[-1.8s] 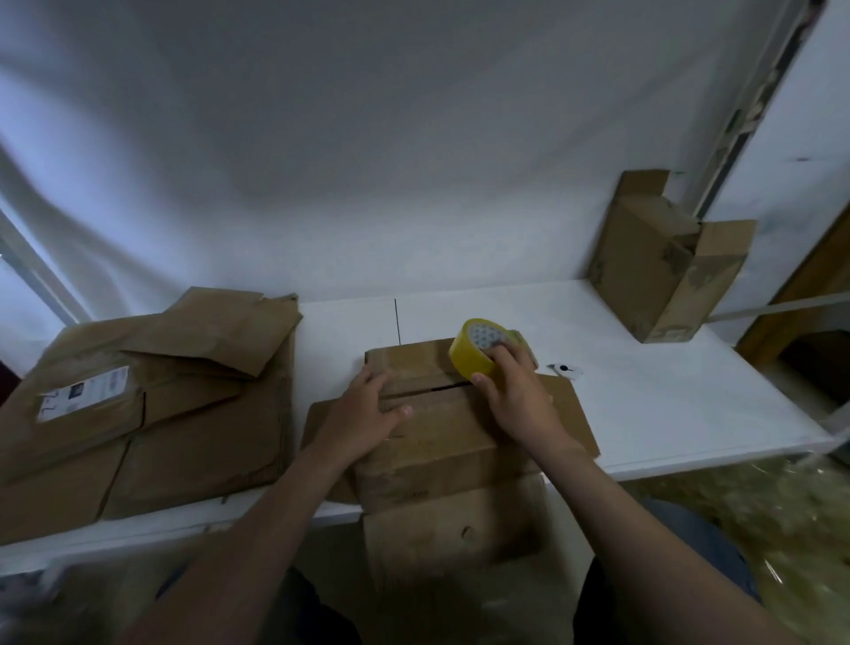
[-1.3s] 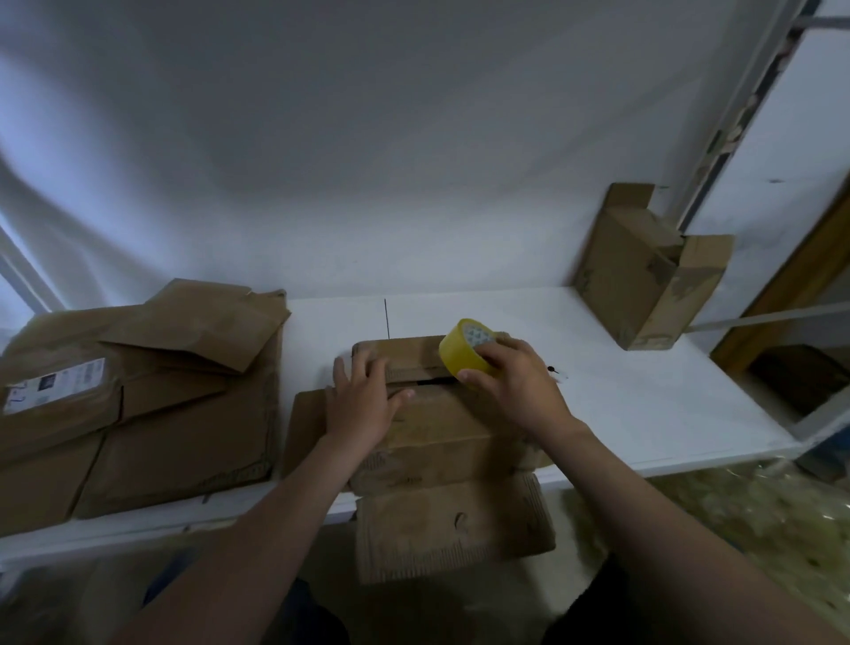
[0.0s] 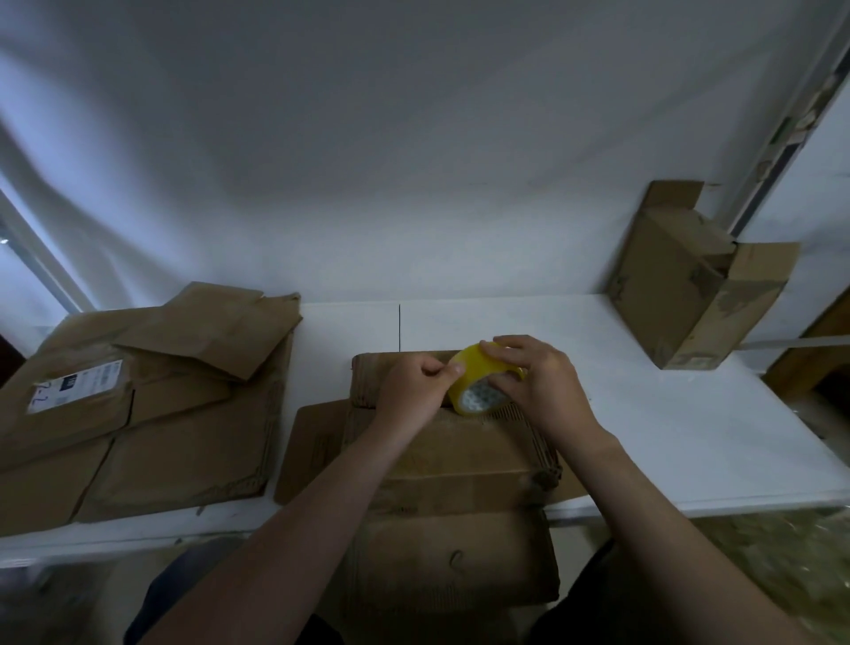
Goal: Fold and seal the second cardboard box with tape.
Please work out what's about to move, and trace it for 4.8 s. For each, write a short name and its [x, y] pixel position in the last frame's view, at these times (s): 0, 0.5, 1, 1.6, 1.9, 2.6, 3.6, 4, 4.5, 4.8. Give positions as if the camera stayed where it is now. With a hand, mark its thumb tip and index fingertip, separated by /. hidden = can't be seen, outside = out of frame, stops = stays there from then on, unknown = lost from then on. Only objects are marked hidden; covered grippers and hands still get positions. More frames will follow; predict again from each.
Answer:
brown cardboard box with torn surface: [452, 439] [448, 438] [448, 438] [448, 438] [448, 438] [448, 438] [442, 444] [433, 432] stops
yellow tape roll: [479, 379] [453, 358] [443, 374] [458, 383] [441, 388] [430, 391] [429, 393] [413, 378] [428, 378] [446, 380]
left hand: [458, 361]/[451, 378] [402, 352]/[405, 362] [356, 352]/[357, 365] [316, 381]/[318, 398] [305, 404]/[308, 419] [325, 422]/[330, 435] [378, 434]/[350, 395] [366, 407]/[346, 368] [384, 419]/[360, 369] [392, 417]/[361, 372]
right hand: [487, 379]/[480, 346] [481, 363]/[454, 320] [455, 376]/[435, 346] [470, 377]/[431, 365] [470, 393]/[431, 350] [455, 391]/[415, 354] [462, 397]/[422, 349] [432, 387]/[416, 339] [449, 383]/[416, 355] [467, 391]/[442, 349]

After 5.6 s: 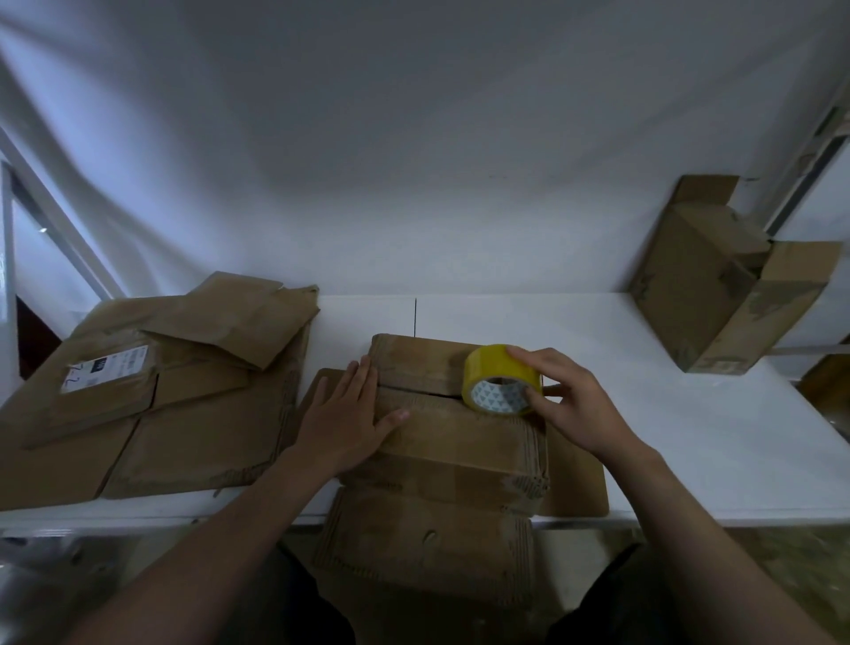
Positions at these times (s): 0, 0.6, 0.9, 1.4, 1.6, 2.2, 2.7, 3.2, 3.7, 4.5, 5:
brown cardboard box with torn surface: [445, 428] [447, 424] [447, 426] [446, 425] [446, 423] [444, 421] [443, 420] [445, 419] [443, 417] [440, 355] [423, 361]
yellow tape roll: [501, 380] [489, 374] [483, 374] [533, 385] [542, 385] [546, 385] [601, 393] [612, 417] [606, 419] [559, 405] [480, 439]
left hand: [406, 411]/[373, 361] [449, 431]/[419, 373] [445, 426]/[416, 372] [445, 425]/[416, 372] [463, 420]/[423, 373] [503, 429]/[457, 375] [501, 431]/[455, 375] [504, 429]/[458, 372] [566, 446]/[517, 380] [473, 394]/[489, 357] [429, 395]/[453, 371]
right hand: [527, 390]/[510, 346] [513, 385]/[503, 342] [513, 383]/[490, 351] [556, 387]/[524, 351] [562, 395]/[543, 343] [560, 400]/[551, 351] [602, 397]/[561, 363] [609, 420]/[570, 388] [601, 428]/[564, 390] [528, 432]/[527, 374] [479, 366]/[467, 357]

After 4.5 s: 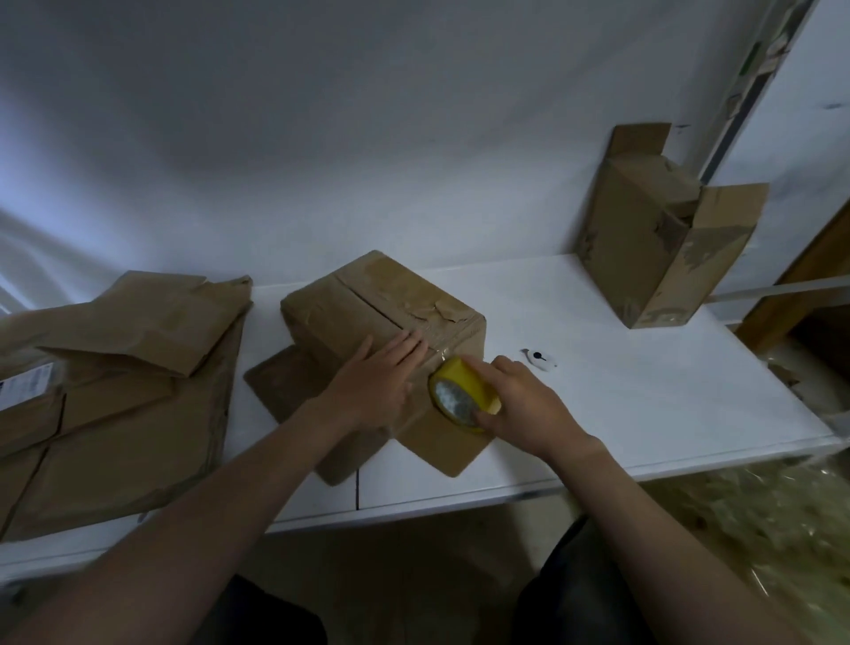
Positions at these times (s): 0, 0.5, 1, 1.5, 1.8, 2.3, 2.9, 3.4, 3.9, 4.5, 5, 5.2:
brown cardboard box with torn surface: [379, 339] [360, 347] [416, 360] [393, 382] [387, 382] [384, 381] [381, 392] [375, 425] [380, 425] [378, 414] stops
yellow tape roll: [464, 391] [351, 450] [351, 450] [351, 450] [351, 450] [289, 558] outside outside outside outside [423, 627] [428, 620]
small white cutter with black button: [539, 358] [539, 358] [539, 358] [539, 358] [539, 358] [539, 358] [539, 358] [539, 358] [539, 358] [539, 358] [532, 357] [520, 373]
left hand: [411, 378]/[425, 336] [363, 384]/[388, 356] [375, 402]/[394, 374] [351, 434]/[372, 407] [359, 437]/[364, 407] [383, 453]/[369, 451] [393, 501]/[388, 499] [395, 557]/[392, 550] [384, 546]/[382, 542] [380, 532]/[375, 515] [387, 521]/[385, 511] [385, 518]/[385, 513]
right hand: [470, 411]/[464, 351] [412, 349]/[402, 340] [442, 397]/[439, 372] [416, 421]/[410, 393] [382, 412]/[377, 396] [370, 435]/[374, 404] [371, 448]/[373, 415] [367, 513]/[371, 464] [373, 509]/[369, 449] [435, 417]/[429, 390] [538, 383]/[539, 366] [527, 374]/[529, 378]

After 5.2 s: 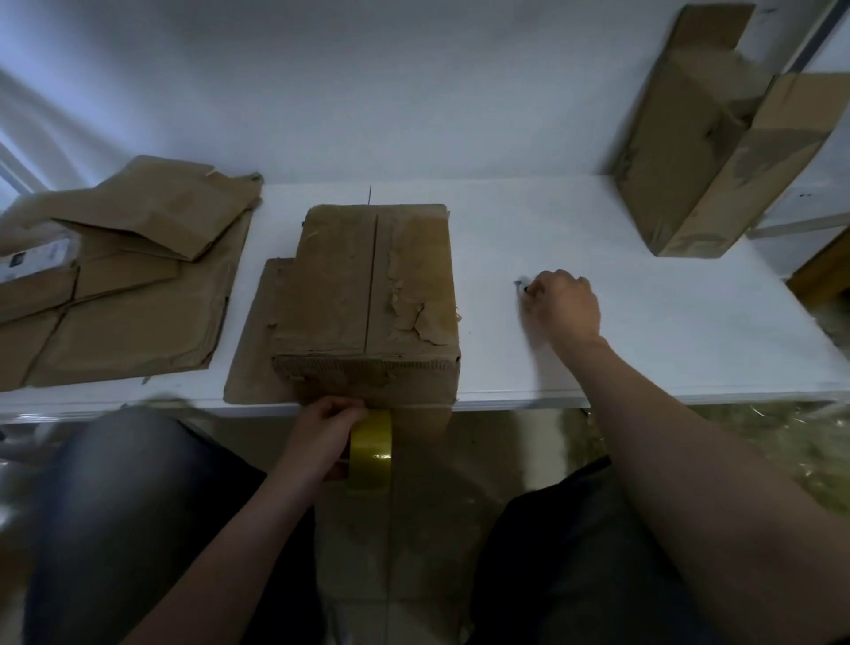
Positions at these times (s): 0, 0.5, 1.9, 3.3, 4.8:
brown cardboard box with torn surface: [371, 305] [371, 305] [371, 305] [370, 304] [332, 343]
yellow tape roll: [369, 448] [371, 452] [356, 456] [350, 473] [349, 368]
small white cutter with black button: [527, 289] [405, 304] [428, 353] [487, 348] hidden
left hand: [368, 402]/[369, 399] [368, 400]/[370, 398] [364, 402]/[368, 401] [356, 418]/[362, 424] [309, 337]/[307, 327]
right hand: [533, 288]/[537, 294] [401, 315]/[402, 288] [414, 361]/[420, 347] [369, 386]/[361, 318] [351, 405]/[328, 360]

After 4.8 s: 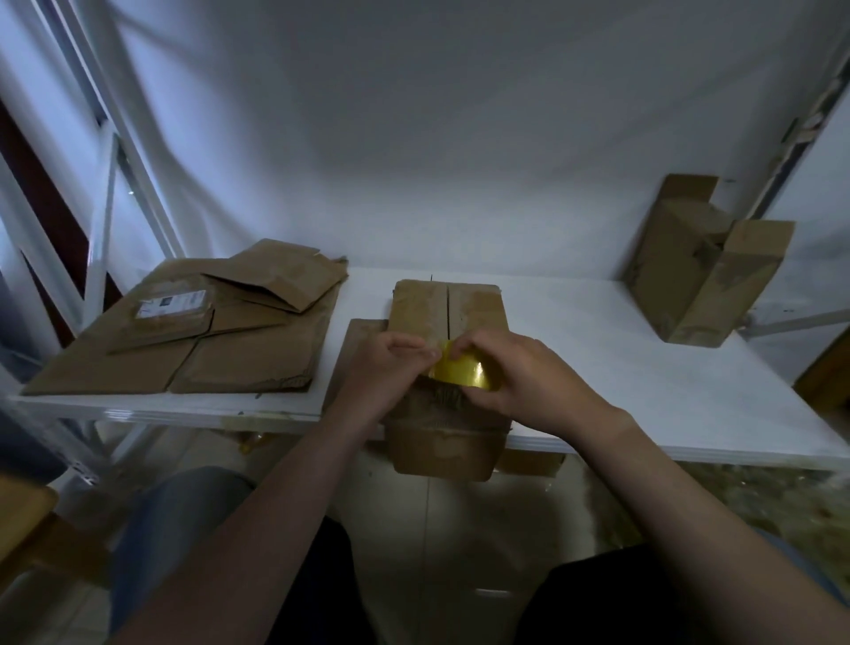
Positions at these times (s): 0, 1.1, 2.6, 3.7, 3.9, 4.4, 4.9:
yellow tape roll: [462, 366] [514, 370] [537, 387] [530, 384] [529, 384] [528, 388] [548, 380]
left hand: [440, 342]/[433, 340] [391, 330]/[389, 332] [373, 361]/[370, 362] [515, 404]/[509, 360] [500, 406]/[493, 356] [412, 352]/[383, 322] [436, 362]/[420, 322]
right hand: [464, 389]/[455, 354] [504, 380]/[499, 345] [530, 404]/[518, 382] [516, 397]/[507, 374] [516, 399]/[507, 375] [513, 403]/[505, 376] [442, 364]/[438, 349]

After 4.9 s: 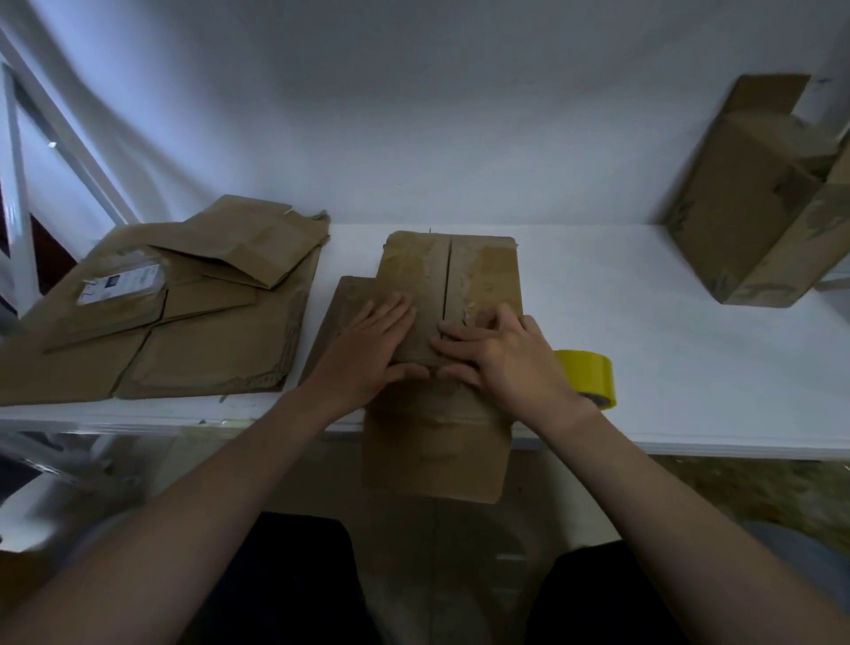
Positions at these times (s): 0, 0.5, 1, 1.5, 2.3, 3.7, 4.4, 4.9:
brown cardboard box with torn surface: [445, 323] [441, 321] [442, 321] [453, 317] [451, 296] [444, 288] stops
yellow tape roll: [584, 378] [584, 378] [568, 377] [574, 389] [519, 379] [484, 394] [486, 399] [491, 402]
small white cutter with black button: hidden hidden hidden hidden hidden [570, 376] [473, 341] [455, 352]
left hand: [433, 362]/[413, 301] [391, 358]/[342, 320] [502, 396]/[500, 339] [520, 366]/[516, 347] [497, 362]/[473, 356] [478, 374]/[452, 374] [478, 378]/[458, 364] [477, 373]/[459, 364]
right hand: [442, 364]/[436, 339] [443, 372]/[431, 338] [548, 379]/[559, 331] [554, 395]/[557, 357] [509, 397]/[517, 345] [567, 381]/[584, 376] [484, 343]/[465, 336] [469, 350]/[454, 350]

